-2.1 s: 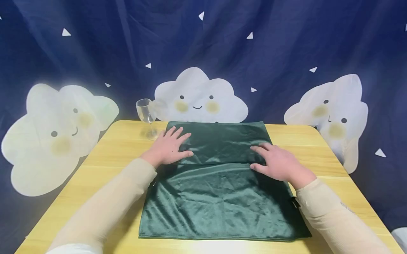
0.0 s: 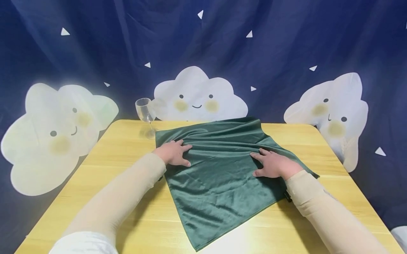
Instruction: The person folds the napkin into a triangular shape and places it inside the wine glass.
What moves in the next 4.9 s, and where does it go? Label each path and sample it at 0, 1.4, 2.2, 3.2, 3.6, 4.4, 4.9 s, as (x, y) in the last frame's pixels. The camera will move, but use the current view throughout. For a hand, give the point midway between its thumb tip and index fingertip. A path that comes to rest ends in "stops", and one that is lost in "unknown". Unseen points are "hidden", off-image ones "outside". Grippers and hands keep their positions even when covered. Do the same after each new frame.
dark green satin napkin: (219, 162) (218, 157) (219, 158) (221, 153) (221, 153) (221, 166) (222, 169)
left hand: (189, 155) (186, 150) (191, 201) (202, 178) (204, 176) (200, 188) (202, 185)

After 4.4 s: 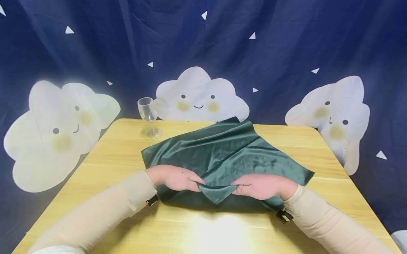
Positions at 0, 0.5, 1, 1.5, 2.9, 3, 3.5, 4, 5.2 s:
dark green satin napkin: (223, 166) (223, 169) (223, 171) (224, 166) (226, 155) (226, 155) (227, 156) (226, 155) (223, 158)
left hand: (201, 188) (203, 185) (210, 168) (213, 140) (213, 120) (213, 122) (216, 128) (214, 130) (193, 163)
right hand: (231, 190) (231, 186) (235, 166) (235, 147) (240, 123) (240, 123) (239, 125) (237, 127) (245, 155)

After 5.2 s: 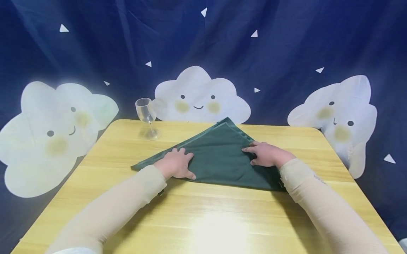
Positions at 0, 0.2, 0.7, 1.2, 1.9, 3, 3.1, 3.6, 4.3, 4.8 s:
dark green satin napkin: (223, 160) (219, 166) (217, 172) (218, 172) (218, 172) (218, 170) (218, 170) (218, 170) (220, 169) (225, 167)
left hand: (193, 166) (189, 174) (184, 164) (188, 151) (190, 145) (190, 143) (191, 144) (198, 149) (214, 196) (205, 185)
right hand: (246, 157) (244, 162) (241, 158) (240, 149) (236, 143) (237, 140) (238, 141) (233, 141) (220, 142) (233, 142)

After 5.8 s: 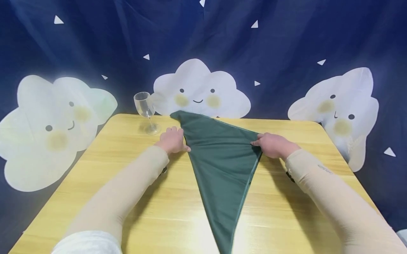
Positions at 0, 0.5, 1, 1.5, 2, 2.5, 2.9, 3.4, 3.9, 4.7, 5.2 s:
dark green satin napkin: (220, 155) (213, 154) (210, 155) (210, 155) (209, 155) (208, 154) (204, 152) (202, 153) (199, 157) (194, 157) (195, 158)
left hand: (184, 143) (184, 135) (186, 134) (186, 138) (188, 146) (189, 151) (188, 148) stops
right hand: (258, 145) (257, 147) (252, 153) (250, 150) (250, 151) (250, 152) (247, 158) (240, 164) (221, 177) (199, 195) (212, 154)

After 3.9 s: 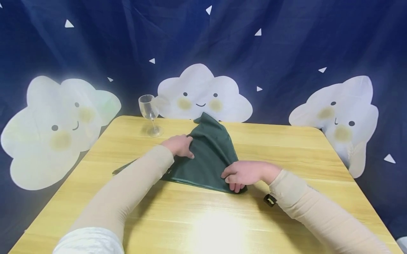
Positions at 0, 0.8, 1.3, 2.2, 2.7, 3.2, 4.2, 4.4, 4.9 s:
dark green satin napkin: (201, 159) (196, 159) (197, 161) (197, 161) (198, 161) (204, 161) (206, 160) (207, 161) (219, 163)
left hand: (191, 148) (190, 148) (192, 149) (192, 149) (192, 150) (192, 150) (180, 150) (175, 153) (187, 152)
right hand: (224, 180) (202, 196) (215, 156) (223, 131) (232, 119) (250, 125) (246, 138) (249, 140) (265, 148)

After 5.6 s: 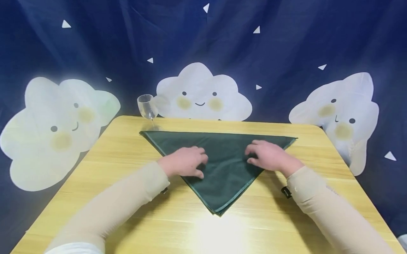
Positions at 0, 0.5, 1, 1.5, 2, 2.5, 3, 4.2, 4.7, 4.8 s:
dark green satin napkin: (219, 163) (220, 162) (219, 159) (219, 158) (219, 157) (219, 156) stops
left hand: (203, 172) (209, 203) (212, 201) (213, 197) (211, 190) (209, 188) (208, 189) (205, 182) (208, 176) (207, 176)
right hand: (247, 159) (229, 209) (225, 198) (227, 200) (228, 190) (227, 187) (228, 189) (229, 179) (226, 177) (227, 176)

